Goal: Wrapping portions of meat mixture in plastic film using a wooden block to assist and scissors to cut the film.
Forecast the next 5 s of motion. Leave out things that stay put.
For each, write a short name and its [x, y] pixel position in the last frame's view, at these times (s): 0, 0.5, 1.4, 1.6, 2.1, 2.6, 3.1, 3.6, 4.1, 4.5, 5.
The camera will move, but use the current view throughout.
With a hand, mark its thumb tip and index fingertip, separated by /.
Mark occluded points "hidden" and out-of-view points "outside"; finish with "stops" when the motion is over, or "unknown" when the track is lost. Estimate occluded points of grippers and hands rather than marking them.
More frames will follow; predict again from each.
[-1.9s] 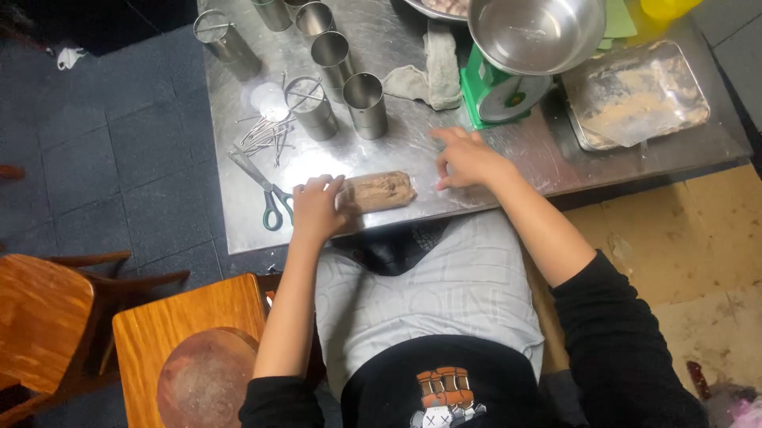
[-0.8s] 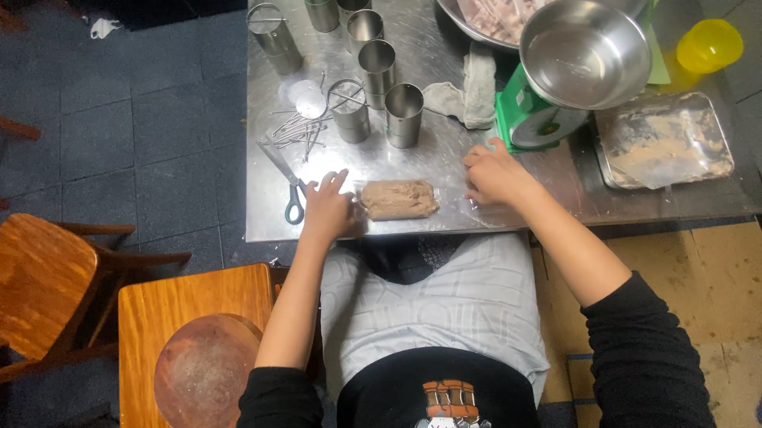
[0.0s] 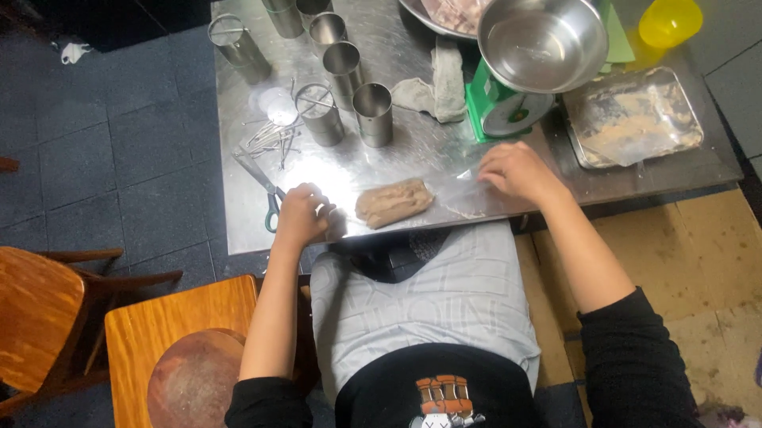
left hand: [327, 205]/[326, 210] [333, 216]/[334, 214] [327, 210]/[331, 211] [324, 213]/[328, 214] [320, 211]/[323, 210] [319, 199]/[318, 197] [325, 196]/[321, 189] [316, 199]/[317, 198] [313, 193]/[309, 191] [313, 191]/[307, 188] [318, 193]/[315, 159]
right hand: [480, 179]/[483, 178] [463, 173]/[466, 170] [471, 172]/[472, 172] [483, 164]/[484, 164] [470, 156]/[470, 158] [485, 159]/[485, 163] [472, 159]/[472, 157] [489, 161]/[490, 163] [486, 161]/[490, 161] stops

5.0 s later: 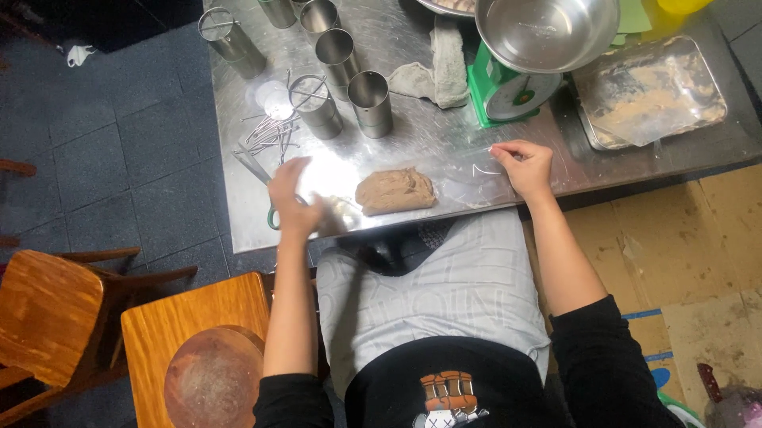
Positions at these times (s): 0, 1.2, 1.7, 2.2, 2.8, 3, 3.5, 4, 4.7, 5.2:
meat log in clear plastic film: [395, 190] [391, 198] [390, 198] [391, 195] [379, 200] [382, 198] [393, 194] [400, 192] [397, 197] [379, 201]
left hand: [316, 192]/[312, 158] [380, 202]/[382, 190] [383, 206]/[381, 197] [379, 188]/[380, 185] [373, 196]/[371, 198] [371, 196]/[370, 201] [369, 189]/[367, 196] [383, 193]/[382, 189] [367, 198]/[366, 193] [368, 200]/[366, 202]
right hand: [488, 150]/[494, 146] [394, 197]/[393, 186] [391, 187]/[398, 190] [388, 183]/[401, 185] [377, 195]/[381, 192] [382, 196]/[391, 193] [406, 189]/[417, 186] [406, 184]/[417, 183] [409, 188]/[419, 186] [381, 192]/[387, 191]

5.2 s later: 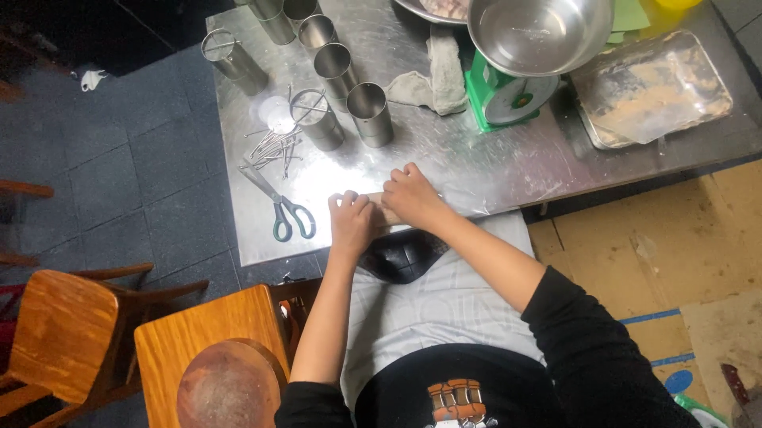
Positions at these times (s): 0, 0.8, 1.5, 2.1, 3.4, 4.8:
meat log in clear plastic film: [383, 210] [401, 208] [399, 208] [399, 208] [405, 206] [398, 206]
left hand: [372, 210]/[371, 212] [375, 212]/[373, 216] [295, 229]/[293, 233] [303, 239]/[307, 235] [383, 204]/[387, 199] [316, 215]/[308, 214]
right hand: [385, 202]/[391, 201] [423, 200]/[432, 199] [508, 199]/[515, 174] [500, 195]/[502, 193] [408, 206]/[414, 190] [487, 175]/[500, 169]

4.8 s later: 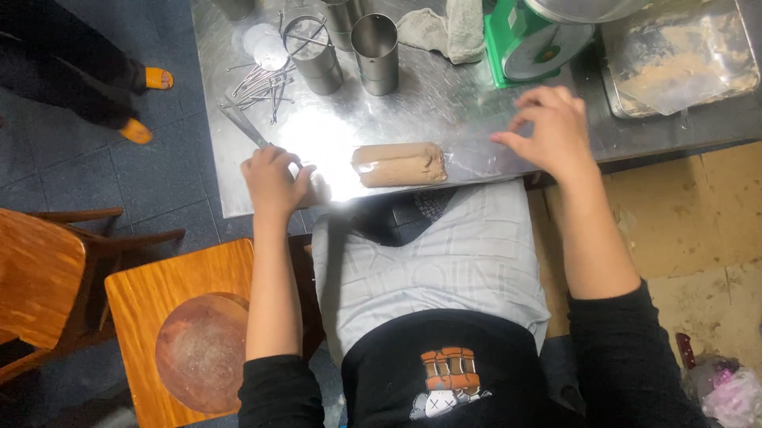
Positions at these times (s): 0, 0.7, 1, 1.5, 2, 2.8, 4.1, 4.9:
left hand: [307, 169]/[299, 167] [314, 169]/[305, 176] [314, 169]/[305, 177] [315, 175]/[311, 173] [353, 165]/[350, 168] [360, 171]/[365, 169] [377, 171]/[387, 147] [381, 161]/[387, 156]
right hand: [498, 138]/[514, 132] [447, 155]/[455, 151] [442, 158]/[447, 154] [434, 154]/[437, 151] [426, 157]/[429, 155] [425, 160]/[426, 157] [414, 161]/[407, 130] [406, 158]/[409, 150]

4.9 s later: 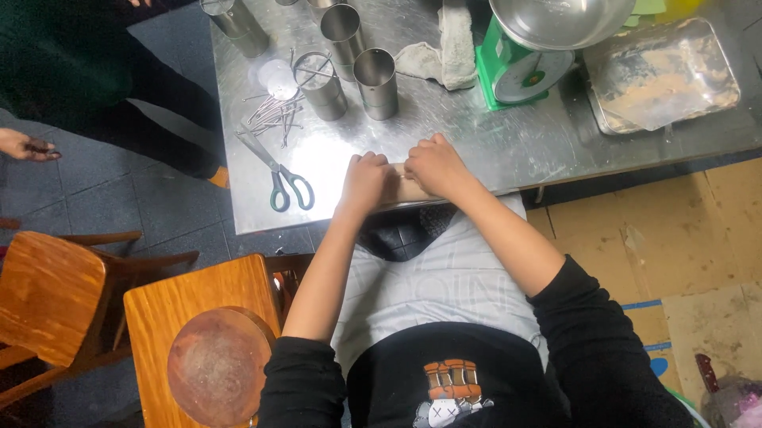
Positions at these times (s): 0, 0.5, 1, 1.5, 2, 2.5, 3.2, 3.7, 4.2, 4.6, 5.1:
left hand: [385, 179]/[390, 175] [382, 184]/[385, 179] [386, 183]/[386, 180] [387, 186]/[386, 180] [377, 180]/[378, 175] [387, 190]/[385, 176] [368, 179]/[369, 178] [324, 180]/[315, 171] [345, 197]/[335, 177] [392, 190]/[396, 170] [389, 194]/[396, 175]
right hand: [408, 176]/[410, 169] [403, 175]/[416, 173] [399, 181]/[401, 175] [406, 178]/[416, 180] [413, 169]/[425, 162] [401, 177]/[408, 172] [427, 164]/[436, 161] [510, 150]/[512, 131] [473, 166]/[472, 140] [484, 151]/[485, 135] [490, 142]/[485, 131]

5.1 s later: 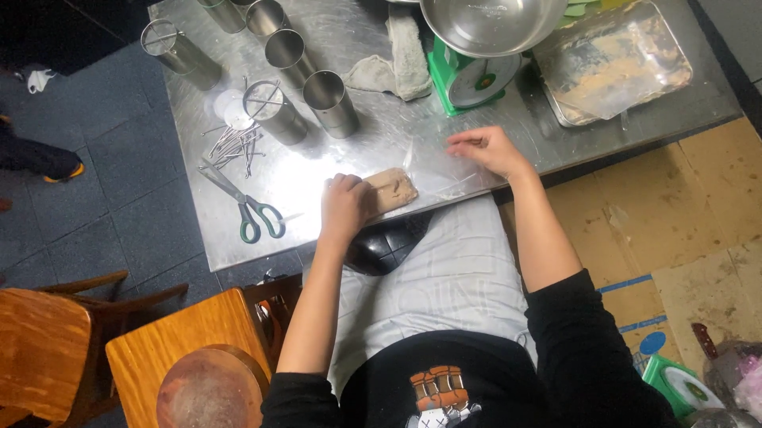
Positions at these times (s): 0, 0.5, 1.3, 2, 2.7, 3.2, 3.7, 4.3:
left hand: [362, 210]/[366, 190] [358, 209]/[362, 193] [379, 193]/[375, 187] [416, 156]/[411, 156] [427, 165]/[427, 141] [342, 197]/[341, 192] [319, 191]/[323, 185] [280, 208]/[280, 204]
right hand: [452, 149]/[447, 138] [458, 152]/[460, 148] [476, 145]/[480, 143] [429, 181]/[434, 150] [455, 171]/[456, 120] [399, 173]/[400, 169] [402, 162]/[403, 161] [419, 154]/[420, 151]

